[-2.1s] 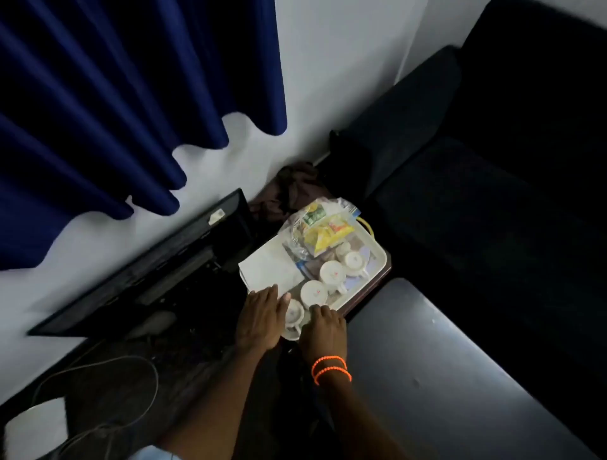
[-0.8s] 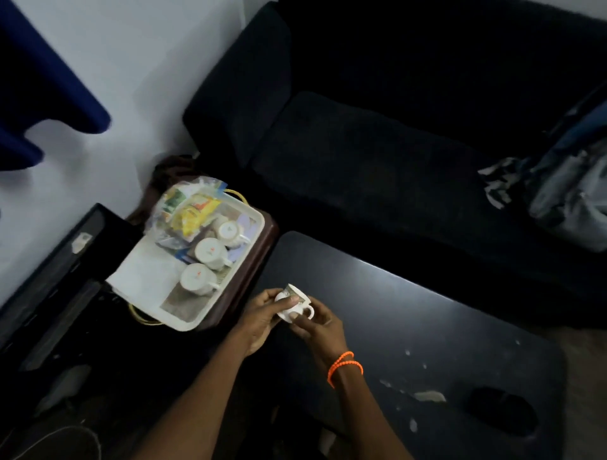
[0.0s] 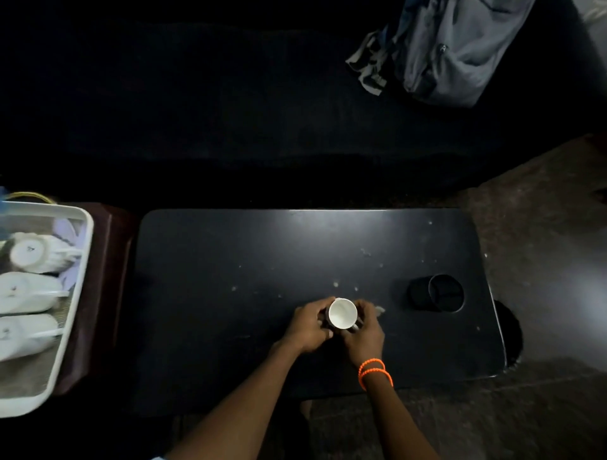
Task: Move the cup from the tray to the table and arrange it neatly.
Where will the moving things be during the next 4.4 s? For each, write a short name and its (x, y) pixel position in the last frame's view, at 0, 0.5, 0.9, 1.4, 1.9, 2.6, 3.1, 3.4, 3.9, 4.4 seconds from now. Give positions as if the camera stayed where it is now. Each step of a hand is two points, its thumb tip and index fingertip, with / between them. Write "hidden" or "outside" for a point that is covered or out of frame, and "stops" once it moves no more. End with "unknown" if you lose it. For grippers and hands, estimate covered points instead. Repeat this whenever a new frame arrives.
smooth white mug: (24, 337) (24, 337) (20, 334) outside (186, 308) (311, 323) stops
smooth white mug: (27, 292) (27, 292) (27, 292) (27, 292) (27, 292) (27, 292) (27, 292) (27, 292) (15, 302) (180, 301)
left hand: (327, 338)/(337, 302) (200, 310)/(200, 296) outside outside (173, 301)/(177, 289) (286, 328)/(305, 304) (208, 310)/(221, 284) outside outside/(0, 296) (193, 316)/(177, 290)
right hand: (340, 332)/(349, 309) (299, 336)/(318, 299) (30, 345)/(31, 322) outside (171, 321)/(184, 315) (291, 331)/(319, 316) (255, 342)/(269, 352) (86, 309)/(113, 293) outside/(14, 286) (190, 276)/(184, 292)

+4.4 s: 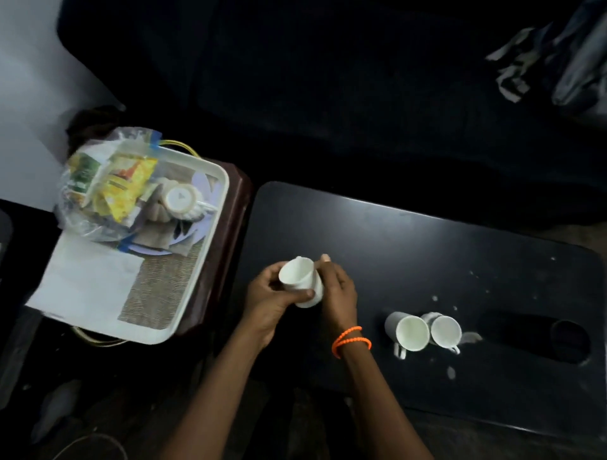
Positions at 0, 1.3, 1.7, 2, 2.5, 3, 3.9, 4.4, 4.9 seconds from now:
small white ribbed cup: (443, 330) (443, 330) (443, 330) (443, 330) (443, 330) (443, 330) (443, 330) (447, 332) (455, 376)
smooth white mug: (301, 280) (386, 300) stops
small white ribbed cup: (184, 201) (184, 201) (180, 200) (180, 203) (231, 185) (389, 234) (431, 291) stops
left hand: (315, 298)/(296, 268) (300, 278)/(311, 259) (159, 191)/(178, 198) (145, 188)/(171, 192) (221, 181)/(219, 177) (389, 253)/(378, 225) (427, 310)/(431, 296) (451, 329)/(440, 325) (459, 365)/(461, 359)
right hand: (320, 260)/(307, 273) (325, 229)/(324, 244) (198, 191)/(204, 186) (196, 185)/(193, 190) (252, 164)/(241, 186) (388, 246)/(398, 227) (451, 328)/(462, 304) (440, 345)/(455, 329) (445, 386)/(470, 383)

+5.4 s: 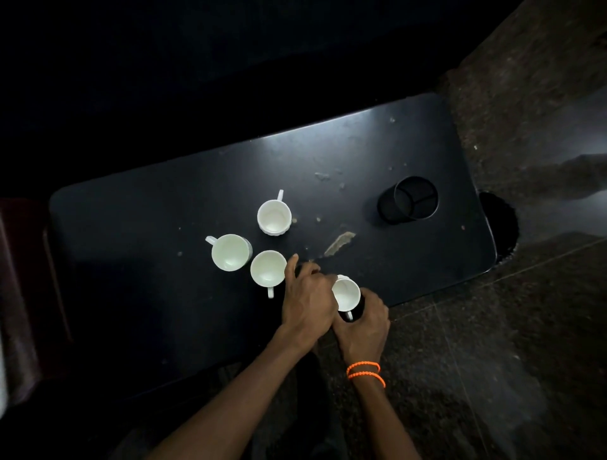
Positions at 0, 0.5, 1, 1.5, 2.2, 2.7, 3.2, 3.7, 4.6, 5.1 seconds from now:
smooth white mug: (268, 268) (268, 268) (270, 274) (261, 315) stops
small white ribbed cup: (274, 217) (274, 217) (274, 217) (274, 217) (274, 217) (274, 217) (274, 217) (276, 217) (312, 222) (310, 222)
left hand: (329, 291)/(335, 283) (251, 308)/(246, 285) (264, 295)/(259, 262) (253, 340)/(242, 309) (209, 280)/(206, 263) (218, 258)/(230, 236) (215, 255)/(234, 234) (253, 212)/(256, 226) (293, 215)/(292, 231) (279, 274)/(276, 263)
right hand: (329, 310)/(354, 295) (306, 289)/(314, 258) (289, 282)/(281, 264) (278, 329)/(272, 304) (264, 284)/(261, 257) (257, 269)/(245, 244) (268, 267)/(257, 243) (298, 228)/(286, 212) (329, 224)/(315, 210) (323, 281)/(342, 258)

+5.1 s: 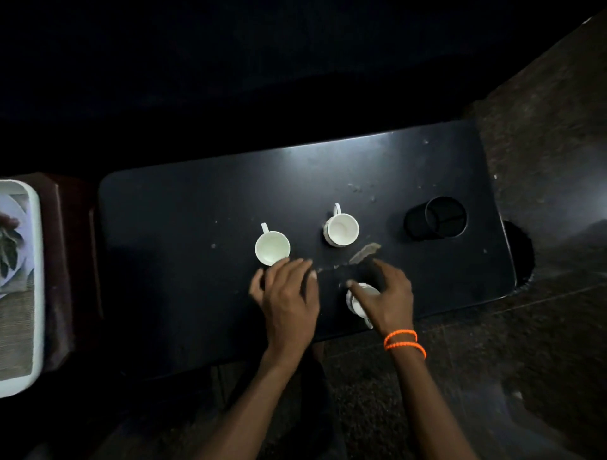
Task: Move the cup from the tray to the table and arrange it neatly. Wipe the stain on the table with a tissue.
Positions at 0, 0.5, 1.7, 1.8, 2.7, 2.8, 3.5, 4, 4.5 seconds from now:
white paper tissues: outside outside outside outside outside outside (48, 282) (202, 215) (403, 220)
left hand: (311, 274)/(309, 264) (309, 327)/(279, 292) (160, 266)/(138, 246) (108, 274)/(86, 256) outside outside outside (121, 199)/(157, 203) (389, 226)/(386, 214)
right hand: (349, 287)/(368, 267) (347, 311)/(366, 285) (207, 253)/(220, 220) (155, 256)/(167, 221) outside outside outside (188, 206)/(183, 202) (426, 230)/(430, 208)

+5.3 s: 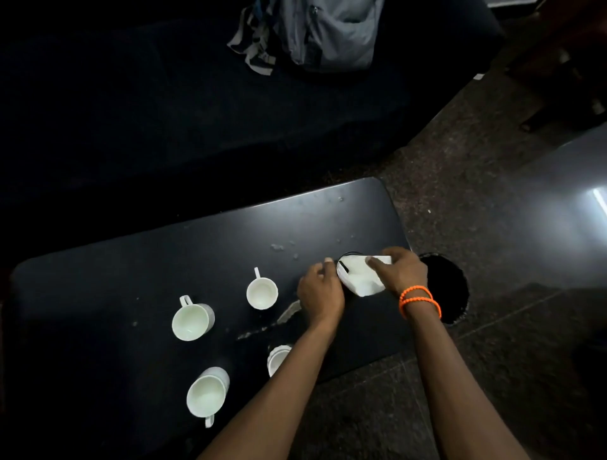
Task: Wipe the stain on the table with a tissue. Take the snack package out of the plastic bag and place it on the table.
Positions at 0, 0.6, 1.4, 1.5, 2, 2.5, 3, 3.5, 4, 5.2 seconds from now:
white paper tissues: (361, 274) (365, 273) (362, 274) (363, 283) (352, 310) (353, 302) stops
black mesh holder: (348, 266) (346, 268) (353, 273) (353, 282) (345, 306) stops
left hand: (326, 260)/(333, 274) (330, 277)/(326, 274) (329, 264)/(337, 266) (330, 274)/(337, 276) (321, 305)/(325, 300) (316, 301)/(329, 311) (154, 279)/(170, 304) outside outside outside
right hand: (368, 258)/(378, 256) (382, 270)/(391, 271) (402, 257)/(369, 274) (408, 270)/(377, 283) (393, 298)/(368, 308) (400, 288)/(379, 298) (178, 260)/(189, 259) outside outside outside/(1, 315)

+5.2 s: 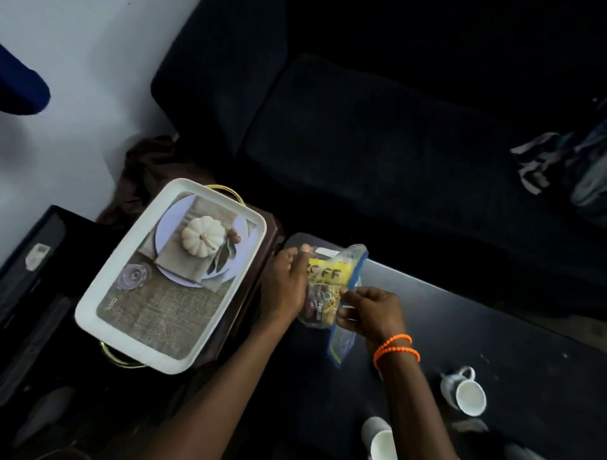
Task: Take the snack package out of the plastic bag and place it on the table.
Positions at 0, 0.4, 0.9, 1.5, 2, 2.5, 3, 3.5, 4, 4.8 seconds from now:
clear plastic zip bag: (330, 289) (327, 293) (340, 284) (331, 282) (315, 278) (323, 285) (327, 284) (298, 279) (308, 282) (283, 266)
brown mixture snack packet: (323, 304) (330, 297) (316, 286) (310, 277) (442, 290) (355, 308) stops
yellow soya chunks packet: (328, 272) (314, 271) (316, 264) (306, 261) (301, 275) (303, 282) (302, 265) (409, 295) (337, 275) (337, 275)
green and white snack packet: (327, 252) (344, 273) (339, 263) (332, 258) (327, 276) (325, 280) (314, 278) (305, 275) (306, 276) (380, 292)
left hand: (307, 246)/(304, 255) (341, 307)/(338, 309) (297, 282)/(294, 268) (292, 282)/(291, 269) (263, 260)/(266, 251) (282, 272)/(282, 262) (284, 276)/(286, 263) (250, 263)/(253, 250) (268, 265)/(271, 257) (240, 261)/(246, 259)
right hand: (340, 292)/(344, 297) (358, 291)/(356, 284) (314, 290)/(323, 276) (314, 278)/(316, 272) (474, 293)/(494, 291) (400, 288)/(403, 286) (303, 261)/(311, 259) (418, 293)/(430, 289) (364, 273)/(365, 270) (368, 288)/(391, 280)

